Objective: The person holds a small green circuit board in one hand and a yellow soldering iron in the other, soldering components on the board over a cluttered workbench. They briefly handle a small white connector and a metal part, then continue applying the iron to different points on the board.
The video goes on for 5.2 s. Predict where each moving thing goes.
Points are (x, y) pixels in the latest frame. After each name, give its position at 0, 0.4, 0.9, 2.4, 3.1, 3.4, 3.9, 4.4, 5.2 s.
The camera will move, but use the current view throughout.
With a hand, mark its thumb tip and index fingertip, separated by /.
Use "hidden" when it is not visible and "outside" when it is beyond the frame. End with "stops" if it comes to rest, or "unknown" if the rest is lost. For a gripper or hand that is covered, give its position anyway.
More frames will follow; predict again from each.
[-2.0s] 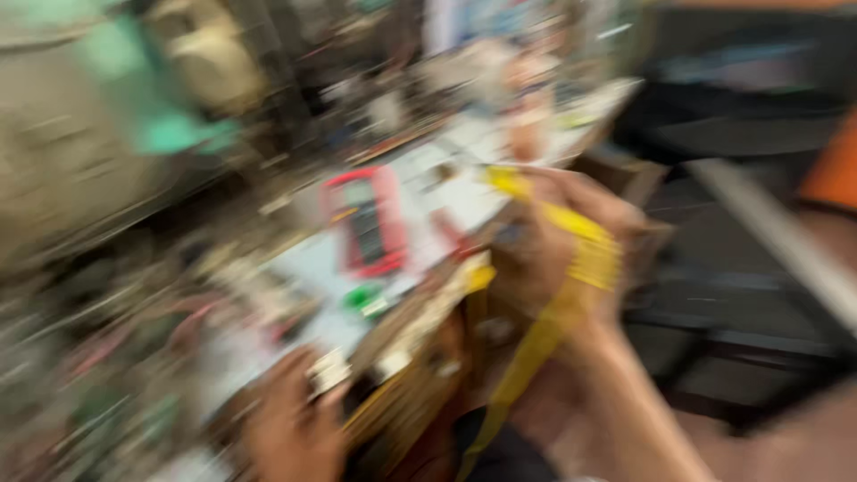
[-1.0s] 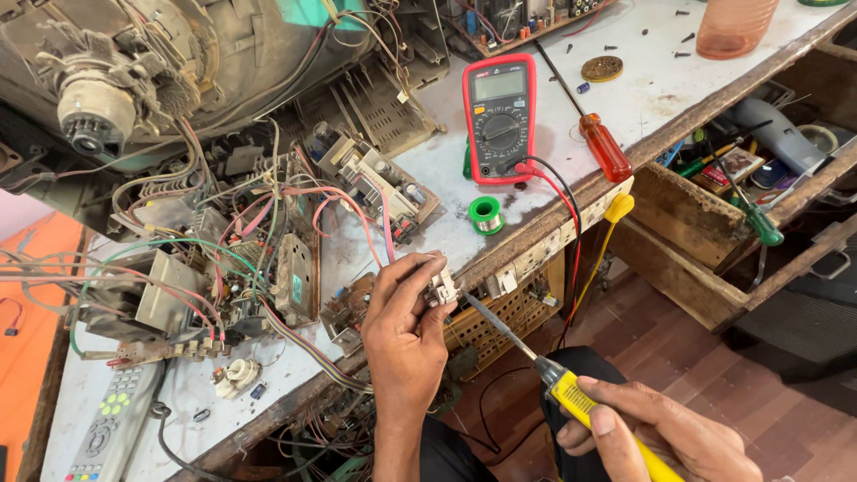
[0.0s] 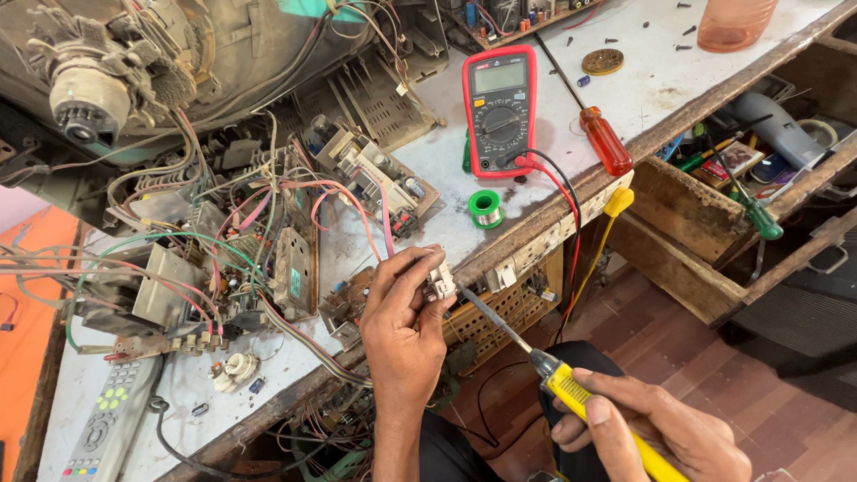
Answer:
yellow soldering iron: (570, 390) (577, 382) (590, 366) (590, 346) (587, 348) (597, 341) (616, 337) (626, 344) (625, 339)
white round socket connector: (441, 281) (442, 274) (447, 270) (458, 258) (457, 258) (456, 258) (453, 242) (469, 242) (474, 226)
left hand: (443, 299)/(441, 254) (442, 293)/(442, 246) (448, 285)/(445, 241) (459, 276)/(454, 234) (461, 275)/(449, 241) (460, 276)/(449, 242) (466, 260)/(452, 223) (487, 254)/(452, 218) (490, 237)/(465, 204)
right hand: (601, 394)/(590, 375) (609, 387)/(595, 366) (622, 371)/(606, 352) (624, 344)/(609, 327) (621, 347)/(605, 331) (631, 338)/(616, 325) (658, 335)/(641, 320) (667, 343)/(648, 330) (664, 344)/(645, 321)

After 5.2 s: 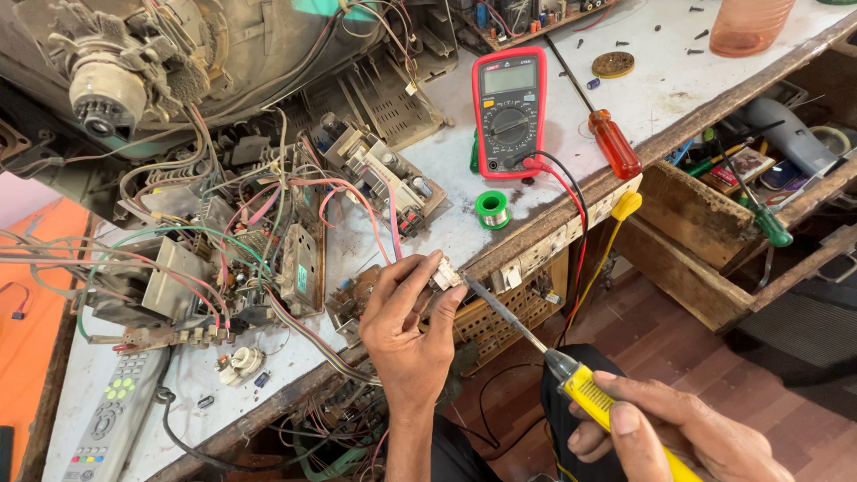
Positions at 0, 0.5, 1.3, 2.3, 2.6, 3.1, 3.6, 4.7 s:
yellow soldering iron: (589, 395) (586, 392) (583, 394) (590, 387) (595, 383) (594, 380) (589, 388) (760, 288)
white round socket connector: (446, 274) (449, 275) (447, 280) (455, 276) (456, 277) (456, 277) (461, 276) (466, 280)
left hand: (462, 286)/(439, 252) (464, 289)/(440, 253) (462, 294)/(438, 259) (461, 286)/(450, 254) (460, 286)/(452, 257) (458, 285)/(455, 261) (462, 282)/(452, 276) (447, 298)/(442, 281)
right hand: (625, 405)/(611, 377) (619, 401)/(608, 375) (615, 404)/(604, 378) (626, 391)/(614, 368) (628, 390)/(616, 366) (629, 383)/(618, 362) (629, 393)/(615, 366) (851, 285)/(818, 270)

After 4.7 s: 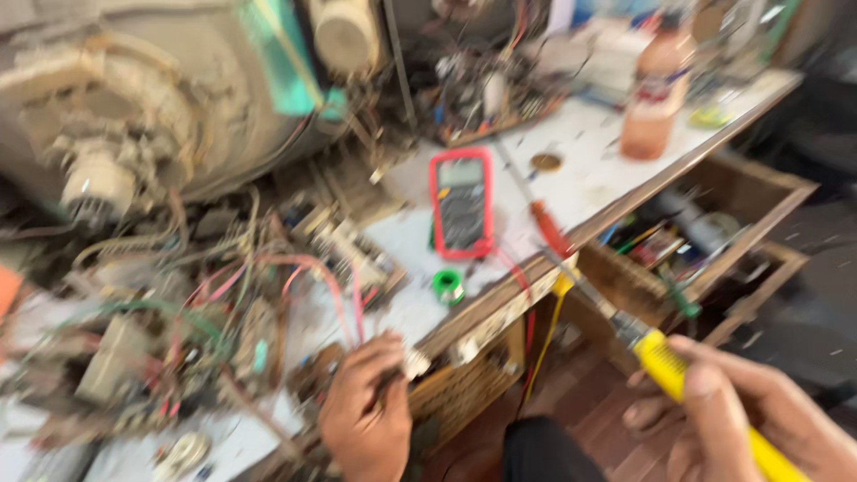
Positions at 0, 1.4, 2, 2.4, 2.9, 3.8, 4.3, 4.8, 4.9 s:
yellow soldering iron: (663, 366) outside outside stops
white round socket connector: (414, 363) outside outside (420, 464) (460, 397) (423, 340) (382, 330) (371, 318) (371, 324)
small green and brown circuit board: (319, 375) (319, 375) (319, 375) (319, 375) (385, 402) (386, 364) (361, 350) stops
left hand: (395, 381)/(391, 366) outside outside outside/(400, 450) (402, 423)/(341, 389) (401, 386)/(367, 356) (380, 370)/(344, 328) (376, 367)/(338, 319) (377, 365)/(339, 319)
right hand: (701, 372)/(682, 358) outside outside (452, 448)/(430, 435) (487, 401)/(468, 372) (438, 350)/(424, 322) (403, 332)/(387, 318) (393, 319)/(376, 312) (395, 325)/(378, 321)

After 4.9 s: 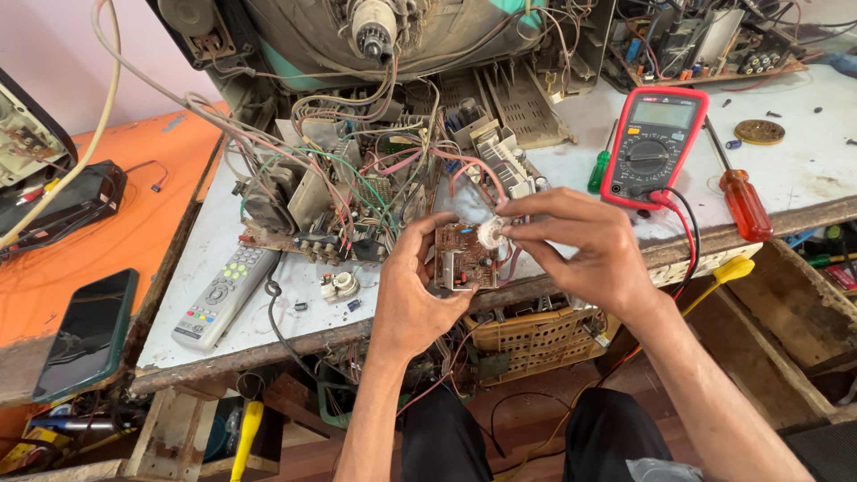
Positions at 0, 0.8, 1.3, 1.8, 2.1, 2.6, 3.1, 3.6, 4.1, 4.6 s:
white round socket connector: (493, 233) (468, 239) (467, 238) (468, 236) (469, 234) (478, 231) stops
left hand: (481, 283)/(454, 217) (462, 284)/(445, 215) (456, 283)/(445, 214) (457, 281)/(446, 213) (461, 281)/(448, 212) (468, 276)/(454, 211) stops
right hand: (519, 245)/(505, 231) (499, 250)/(479, 240) (500, 247)/(479, 240) (499, 242)/(480, 235) (500, 243)/(483, 234) (511, 239)/(492, 234) stops

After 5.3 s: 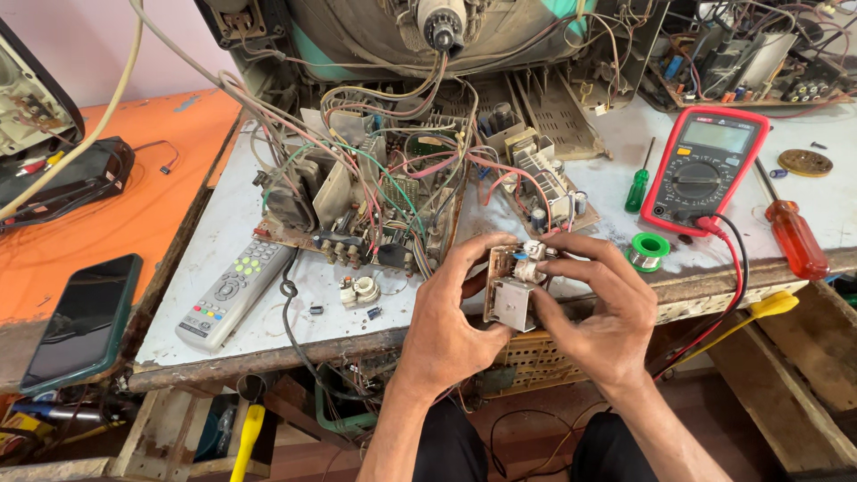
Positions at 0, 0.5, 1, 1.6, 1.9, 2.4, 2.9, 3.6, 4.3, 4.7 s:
white round socket connector: (530, 264) (527, 263) (522, 263) (518, 262) (513, 259) (516, 275) (533, 302) (541, 325) (527, 287) (521, 269)
small green and brown circuit board: (510, 287) (507, 285) (503, 284) (500, 283) (495, 281) (504, 293) (524, 323) (528, 349) (524, 315) (499, 301)
left hand: (514, 320)/(504, 232) (510, 321)/(506, 236) (507, 318)/(503, 235) (506, 317)/(499, 236) (501, 315)/(495, 236) (519, 322)/(486, 243) (536, 352)/(506, 270) (529, 355)/(532, 304) (516, 320)/(514, 292) (487, 309)/(495, 277)
right hand: (537, 290)/(546, 263) (535, 289)/(541, 264) (531, 287)/(534, 262) (525, 287)/(528, 262) (518, 284)/(520, 259) (523, 342)/(523, 274) (584, 338)/(549, 296) (595, 359)/(560, 310) (549, 313)/(559, 268) (527, 300)/(537, 254)

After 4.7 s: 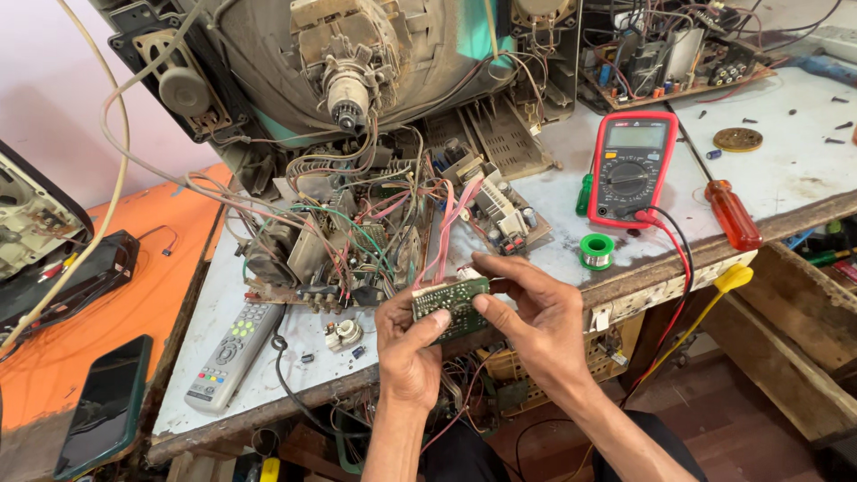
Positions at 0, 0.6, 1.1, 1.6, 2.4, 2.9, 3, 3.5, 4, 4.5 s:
yellow soldering iron: (269, 471) (269, 471) (269, 471) (269, 471) (269, 471) (269, 471) (269, 471) (269, 471) (269, 471) (417, 390)
white round socket connector: (467, 274) (485, 282) (471, 267) hidden hidden hidden hidden hidden hidden hidden
small green and brown circuit board: (453, 308) (468, 304) (460, 291) (454, 286) (453, 289) (454, 286) (454, 287) (448, 287) (408, 285) (363, 324)
left hand: (442, 318)/(448, 286) (480, 304)/(462, 279) (477, 298)/(463, 281) (465, 285)/(459, 277) (462, 299)/(454, 280) (457, 298)/(454, 277) (458, 298)/(455, 278) (451, 298)/(449, 276) (412, 301)/(406, 286) (363, 343)/(363, 312)
right hand: (476, 302)/(479, 258) (491, 295)/(482, 264) (487, 274)/(473, 258) (481, 255)/(467, 250) (476, 256)/(465, 248) (475, 256)/(463, 248) (475, 257)/(463, 249) (531, 269)/(519, 260) outside outside

